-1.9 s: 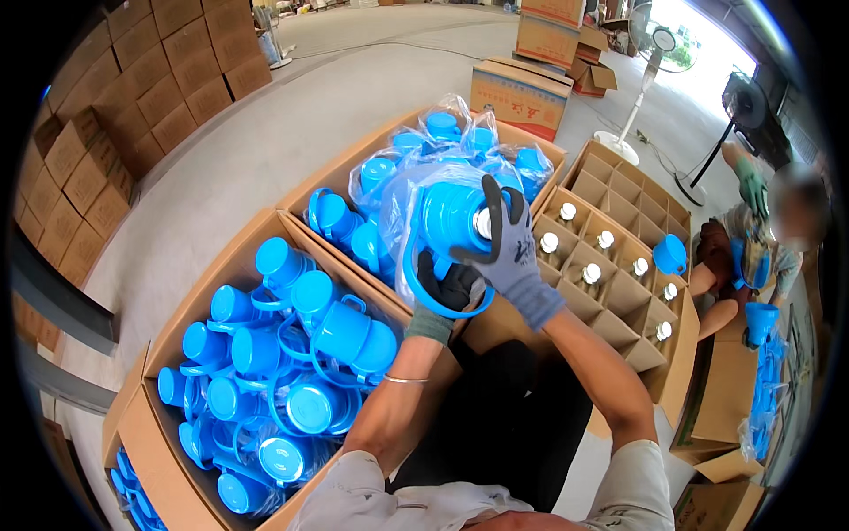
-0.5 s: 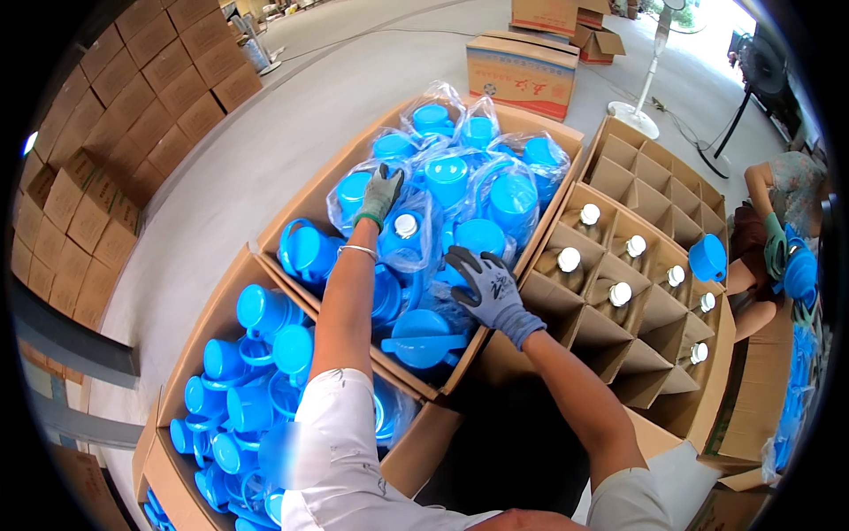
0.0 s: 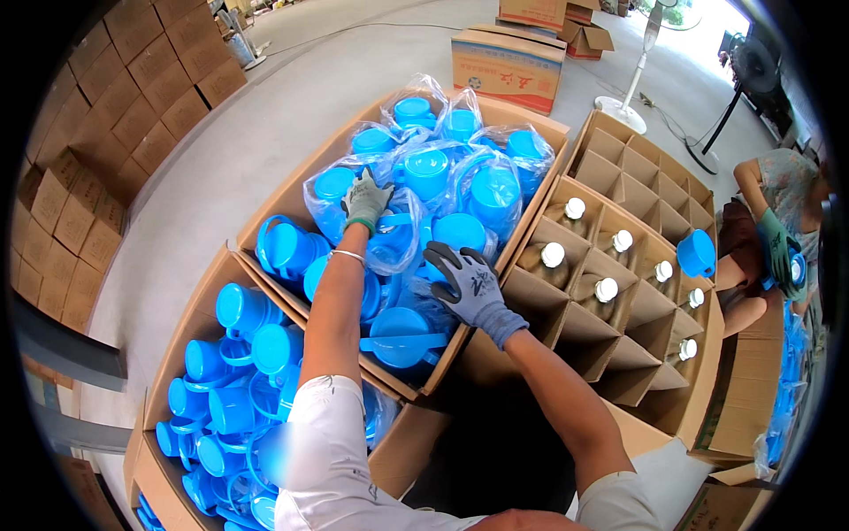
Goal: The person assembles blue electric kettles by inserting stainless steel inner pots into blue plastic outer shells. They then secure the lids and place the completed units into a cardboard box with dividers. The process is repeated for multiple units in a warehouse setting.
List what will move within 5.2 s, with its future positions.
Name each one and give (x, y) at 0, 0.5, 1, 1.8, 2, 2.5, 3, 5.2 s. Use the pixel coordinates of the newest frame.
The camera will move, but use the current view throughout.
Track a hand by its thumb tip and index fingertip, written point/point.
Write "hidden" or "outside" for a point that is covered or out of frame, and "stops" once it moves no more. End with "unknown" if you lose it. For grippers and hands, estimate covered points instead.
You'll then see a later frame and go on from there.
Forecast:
blue thermos shell with handle: (337, 202) (288, 195) hidden outside outside outside outside outside
blue thermos cup lid: (334, 185) (237, 118) hidden (558, 447) (584, 459) (615, 453) (453, 206) (403, 250)
blue thermos top with spout: hidden hidden (533, 297) (524, 486) (538, 475) (573, 489) (584, 453) (581, 446)
clear plastic bag: (332, 202) (268, 160) outside (488, 517) outside outside stops
left hand: (395, 186)/(365, 171) (310, 109)/(300, 90) unknown
right hand: (437, 288)/(429, 255) (430, 288)/(419, 261) (693, 307)/(699, 237) outside/(527, 515) outside/(565, 518) (658, 483)/(675, 429) (671, 377)/(649, 340) (620, 432)/(628, 386)

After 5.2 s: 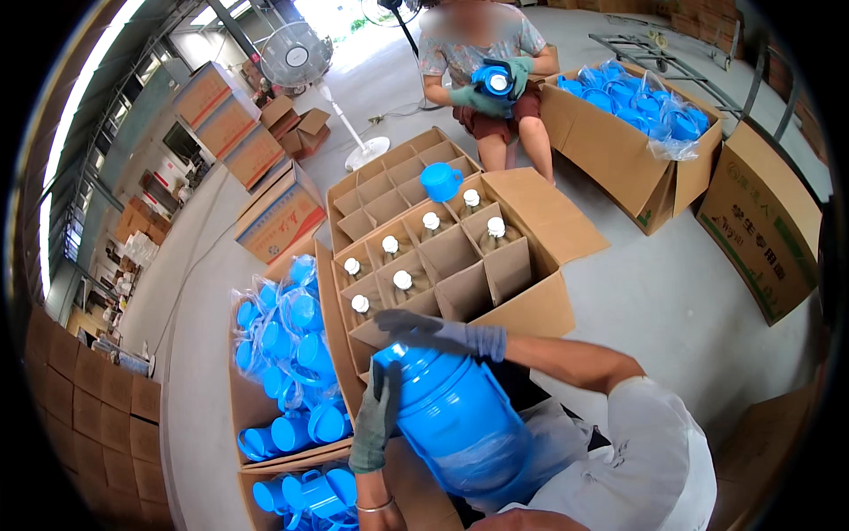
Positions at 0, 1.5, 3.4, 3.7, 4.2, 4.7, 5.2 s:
blue thermos top with spout: (422, 372) (416, 376) (322, 386) (328, 358) (402, 344) (421, 372) (419, 374)
silver inner flask: hidden hidden (392, 286) (402, 342) (443, 391) (408, 338) (405, 344)
left hand: (392, 389)/(386, 361) (404, 415)/(378, 382) (339, 398)/(346, 381) (348, 379)/(349, 365) (375, 383)/(374, 358) (401, 396)/(391, 370) (401, 403)/(388, 379)
right hand: (406, 344)/(382, 324) (390, 359)/(389, 324) (375, 168)/(359, 163) (342, 273)/(333, 264) (397, 316)/(380, 306) (412, 340)/(398, 335) (413, 348)/(397, 339)

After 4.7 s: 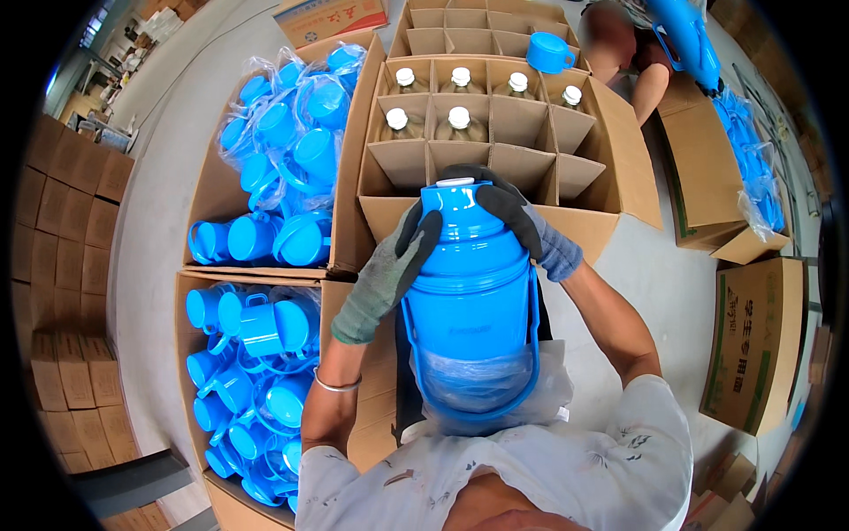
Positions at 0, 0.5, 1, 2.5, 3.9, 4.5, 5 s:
blue thermos shell with handle: (470, 339) (467, 338) (472, 381) (513, 365) (526, 388) (492, 376) (422, 365)
blue thermos top with spout: (462, 236) (456, 237) (496, 322) (544, 290) (565, 314) (503, 353) (279, 357)
silver inner flask: (456, 186) (447, 190) (443, 226) hidden (568, 225) (473, 250) hidden
clear plastic bag: (484, 385) (484, 385) (484, 385) (484, 385) (484, 385) (484, 385) (538, 384)
left hand: (419, 253)/(426, 215) (417, 261)/(415, 225) (440, 269)/(451, 253) (552, 447)/(560, 405) (502, 472)/(532, 431) (536, 415)/(570, 402) (362, 337)/(359, 307)
right hand: (480, 196)/(454, 178) (470, 204)/(447, 182) (485, 308)/(437, 241) (531, 259)/(515, 212) (572, 303)/(532, 223) (464, 341)/(434, 284) (593, 331)/(596, 313)

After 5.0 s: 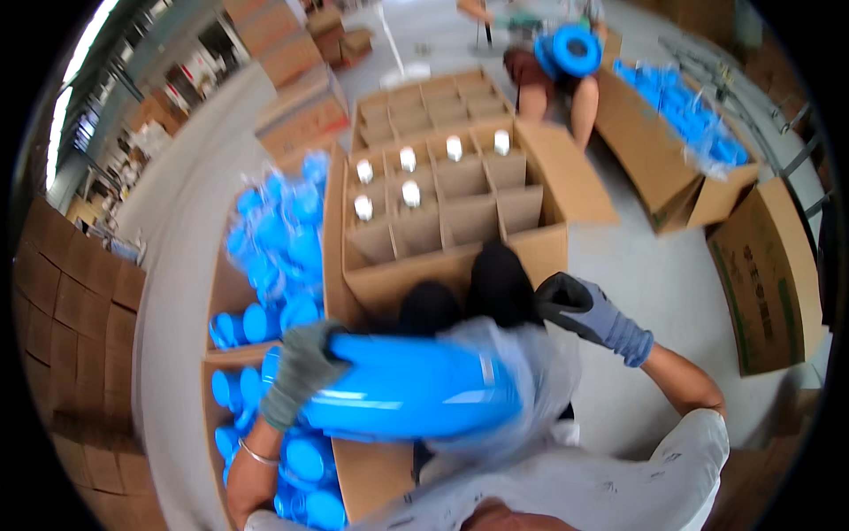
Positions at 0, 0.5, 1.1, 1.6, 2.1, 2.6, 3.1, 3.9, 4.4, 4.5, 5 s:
blue thermos shell with handle: (411, 389) (464, 331) (456, 338) (470, 342) (466, 336) (467, 346) (456, 342) (423, 334) (437, 318) (443, 327) (484, 353)
blue thermos top with spout: (285, 376) (509, 417) hidden hidden hidden hidden hidden hidden hidden hidden hidden
clear plastic bag: (517, 385) (454, 255) (448, 258) (472, 250) (449, 247) (464, 274) (439, 305) (413, 325) (426, 317) (432, 323) (472, 350)
left hand: (349, 359)/(343, 334) (414, 375)/(414, 362) (368, 362)/(363, 342) (384, 277)/(375, 254) (364, 296)/(364, 284) (378, 289)/(373, 275) (395, 445)/(408, 434) (378, 384)/(367, 362) (400, 361)/(390, 340) (398, 357)/(390, 333) (429, 367)/(418, 333)
right hand: (542, 316)/(543, 302) (509, 198)/(487, 186) (429, 222)/(419, 231) (435, 239)/(438, 235) (433, 216)/(422, 219) (419, 241)/(425, 234) (487, 165)/(481, 168) (414, 176)/(408, 174) (403, 226)/(398, 229) (421, 243)/(410, 248) (492, 298)/(467, 278)

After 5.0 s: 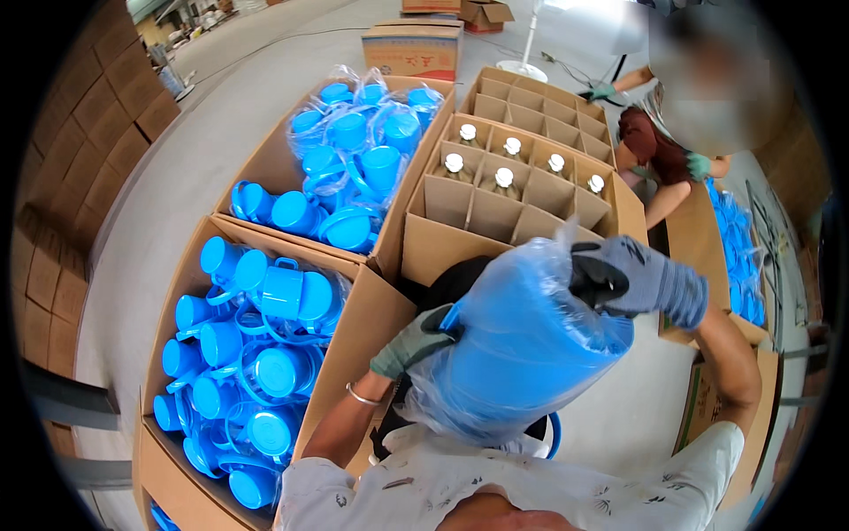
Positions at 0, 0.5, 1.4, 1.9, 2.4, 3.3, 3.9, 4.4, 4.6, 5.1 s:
blue thermos shell with handle: (520, 352) (439, 268) (274, 170) (290, 167) stops
blue thermos top with spout: hidden hidden (269, 145) (291, 155) (291, 155) (291, 155) (291, 155) (291, 155) (291, 155) hidden
silver inner flask: hidden hidden (266, 125) (279, 133) (298, 144) (298, 144) (298, 144) (298, 144) (298, 144) hidden
clear plastic bag: (517, 345) (428, 263) (274, 163) (285, 164) (285, 164) (285, 164) (285, 164) (285, 164) (285, 164) hidden
blue thermos shell with handle: (399, 135) (399, 135) (397, 141) (399, 122) (462, 97) (504, 313) (484, 336) (477, 341) (491, 316) (488, 321)
blue thermos cup lid: (402, 127) (402, 127) (397, 127) (398, 94) outside (516, 211) (490, 225) (492, 220) (504, 213) (282, 136)
clear plastic bag: (395, 133) (395, 133) (389, 135) (394, 117) (450, 48) (486, 297) (481, 349) (473, 373) (481, 359) (481, 359)
left hand: (456, 341)/(457, 304) (391, 304)/(387, 287) (275, 180)/(277, 179) (307, 151)/(299, 142) (369, 101)/(362, 79) (385, 330)/(395, 324) (462, 202)/(468, 182) (485, 200)/(500, 181) (492, 191)/(502, 163) (282, 140)/(272, 133)
right hand: (590, 311)/(574, 284) (520, 289)/(515, 258) (393, 131)/(397, 104) (403, 94)/(395, 83) outside (542, 242)/(519, 194) (529, 231)/(511, 222) (532, 365)/(521, 359) (576, 282)/(567, 268) (529, 245)/(529, 226)

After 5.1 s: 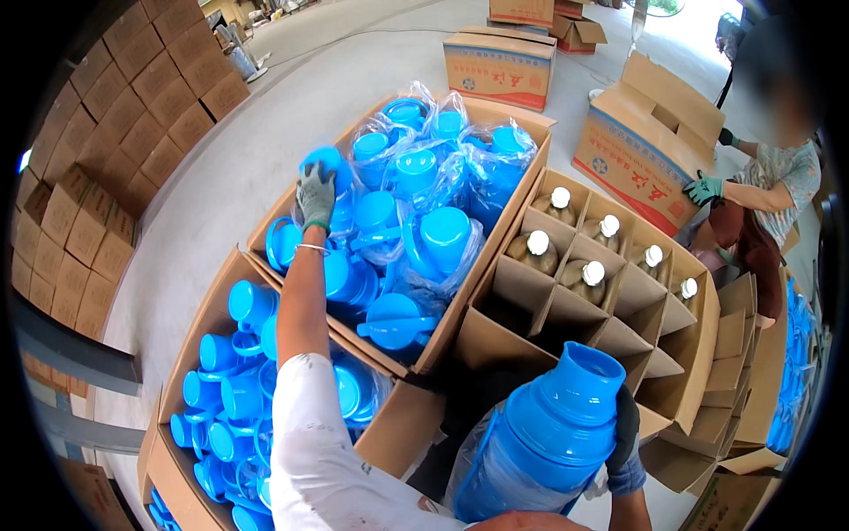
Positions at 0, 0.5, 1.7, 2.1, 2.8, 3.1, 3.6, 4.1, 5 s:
blue thermos shell with handle: (524, 471) (527, 473) (520, 496) (527, 500) (528, 508) outside (518, 507) (523, 507) (547, 481)
blue thermos cup lid: (325, 173) (328, 195) stops
clear plastic bag: (504, 478) (504, 478) (504, 478) (504, 478) (504, 478) (491, 526) (489, 509) stops
left hand: (325, 177)/(314, 166) (307, 216)/(287, 210) (529, 378)/(550, 356) (552, 403)/(576, 384) (545, 434)/(564, 386) (508, 423)/(528, 392) (492, 409)/(510, 374) (503, 438)/(505, 387) (527, 451)/(523, 370)
right hand: (598, 405)/(607, 371) (589, 414)/(601, 379) (606, 395)/(609, 359) (601, 393)/(611, 344) (596, 397)/(597, 341) (651, 471)/(615, 398) (612, 413)/(612, 361) (596, 417)/(592, 364) (597, 368)/(559, 336)

